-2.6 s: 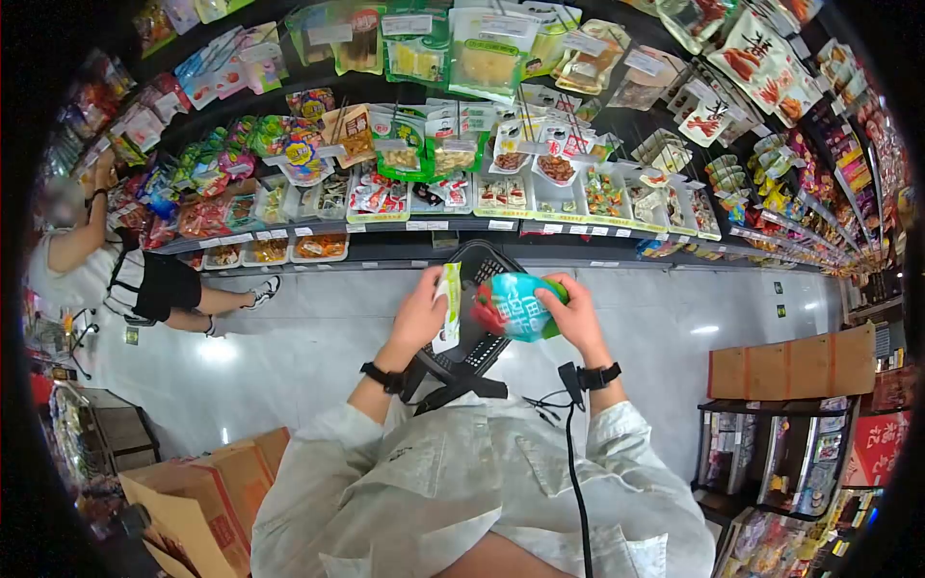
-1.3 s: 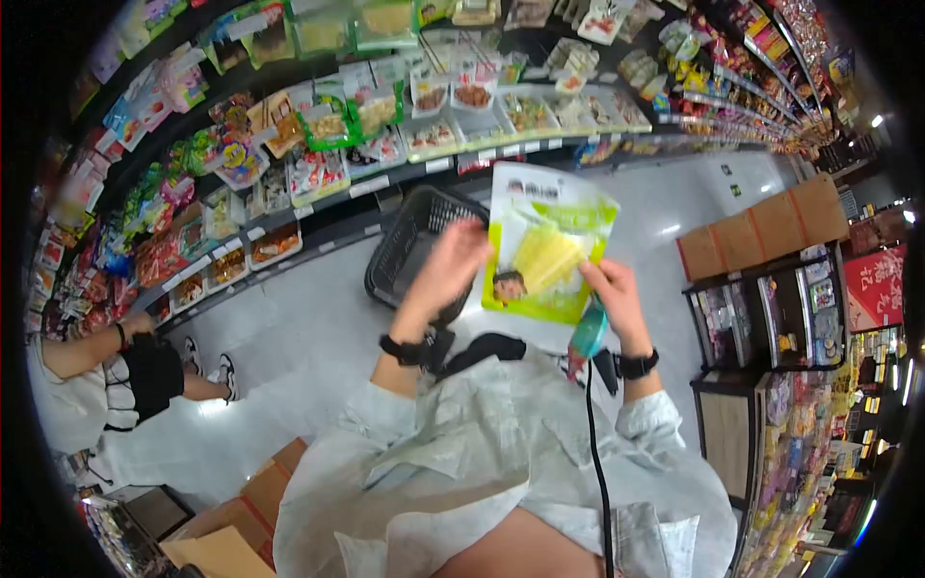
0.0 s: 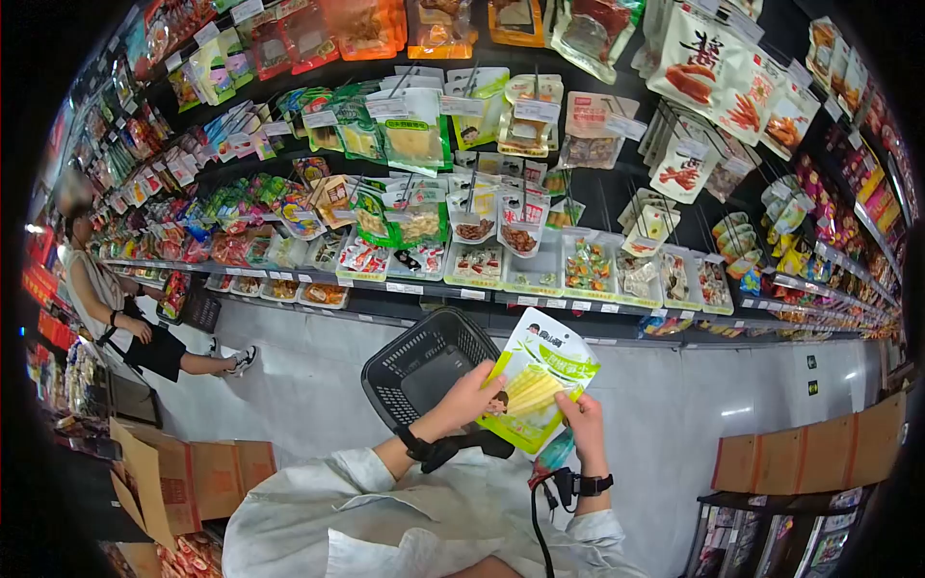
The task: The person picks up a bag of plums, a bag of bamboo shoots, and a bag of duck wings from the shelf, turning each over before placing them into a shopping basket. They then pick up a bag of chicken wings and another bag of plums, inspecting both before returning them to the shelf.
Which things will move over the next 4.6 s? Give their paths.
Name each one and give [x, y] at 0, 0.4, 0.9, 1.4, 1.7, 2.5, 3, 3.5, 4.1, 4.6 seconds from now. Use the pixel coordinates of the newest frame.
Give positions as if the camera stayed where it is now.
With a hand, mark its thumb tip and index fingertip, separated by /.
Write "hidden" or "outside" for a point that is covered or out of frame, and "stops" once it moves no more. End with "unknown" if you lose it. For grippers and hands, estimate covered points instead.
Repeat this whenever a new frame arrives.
green and white bamboo shoot bag: [538, 381] [517, 289] [478, 171] [469, 166] [464, 159] [470, 140] [479, 124] stops
round teal plum bag: [555, 454] [548, 355] [518, 216] [517, 184] [510, 165] [509, 147] [530, 167] [512, 238] [463, 360] [434, 491]
left hand: [504, 380]/[503, 378] [481, 292]/[480, 281] [452, 181]/[452, 179] [444, 167]/[441, 166] [439, 168]/[437, 168] [449, 150]/[444, 148] [467, 132]/[461, 135] [505, 254]/[501, 238] [429, 363]/[435, 354] [399, 500]/[409, 486]
right hand: [560, 398]/[555, 400] [540, 290]/[539, 298] [502, 167]/[500, 175] [495, 149]/[495, 159] [491, 135]/[495, 142] [495, 109]/[506, 123] [526, 127]/[524, 127] [526, 187]/[521, 198] [490, 372]/[509, 349] [462, 501]/[480, 482]

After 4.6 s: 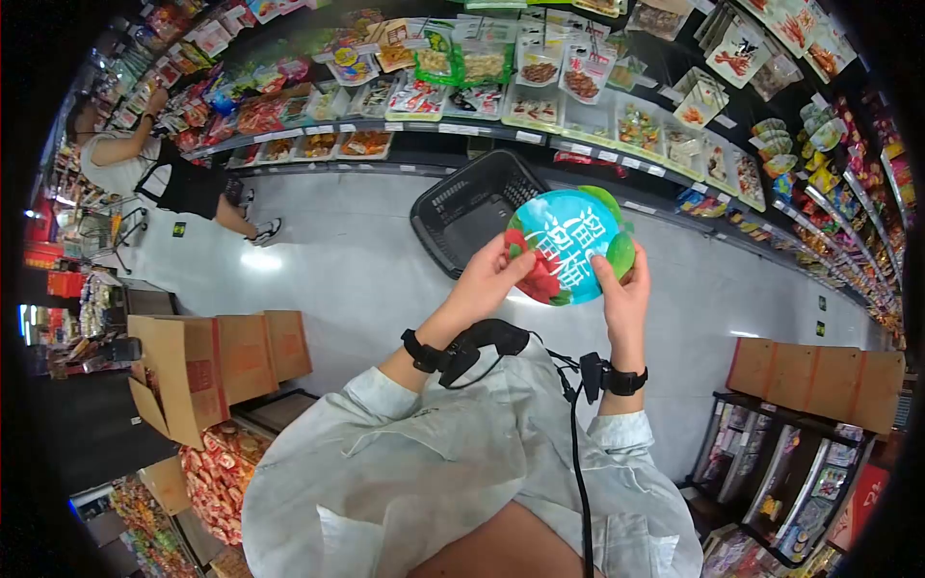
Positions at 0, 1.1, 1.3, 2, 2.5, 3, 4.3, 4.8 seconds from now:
round teal plum bag: [568, 246] [244, 270] [237, 241] [246, 154] [232, 131] [252, 106] [250, 94] [254, 83]
left hand: [532, 256]/[538, 244] [236, 297]/[244, 284] [231, 268]/[239, 257] [231, 172]/[238, 168] [219, 149]/[227, 146] [237, 129]/[244, 127] [243, 94]/[248, 95] [246, 83]/[251, 85]
right hand: [598, 256]/[612, 238] [249, 247]/[253, 247] [242, 217]/[246, 218] [256, 144]/[263, 136] [238, 123]/[245, 115] [260, 96]/[267, 90] [258, 86]/[261, 84] [266, 75]/[270, 71]

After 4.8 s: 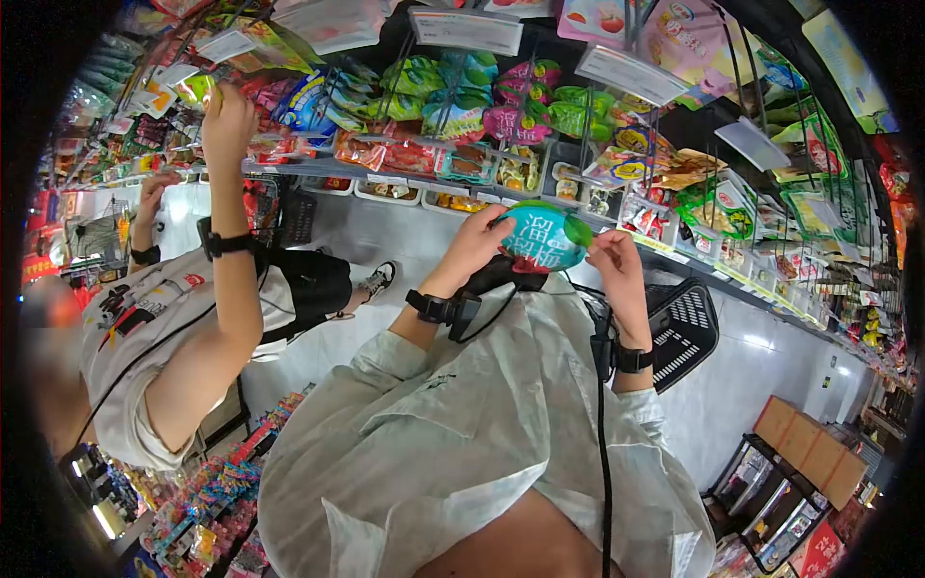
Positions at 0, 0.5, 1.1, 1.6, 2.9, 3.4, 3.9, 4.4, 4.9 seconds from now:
round teal plum bag: [542, 237] [507, 225] [469, 197] [472, 198] [516, 211] [524, 210] [523, 214] [537, 211] [533, 220]
left hand: [514, 223]/[515, 221] [470, 215]/[472, 212] [440, 188]/[446, 189] [444, 190]/[449, 193] [483, 186]/[484, 185] [497, 188]/[498, 190] [490, 190]/[492, 189] [509, 193]/[510, 194] [504, 198]/[506, 200]
right hand: [593, 251]/[596, 241] [551, 232]/[545, 217] [502, 206]/[503, 190] [511, 208]/[507, 197] [554, 219]/[549, 223] [567, 226]/[560, 226] [566, 223]/[560, 226] [580, 224]/[572, 226] [575, 227]/[567, 232]

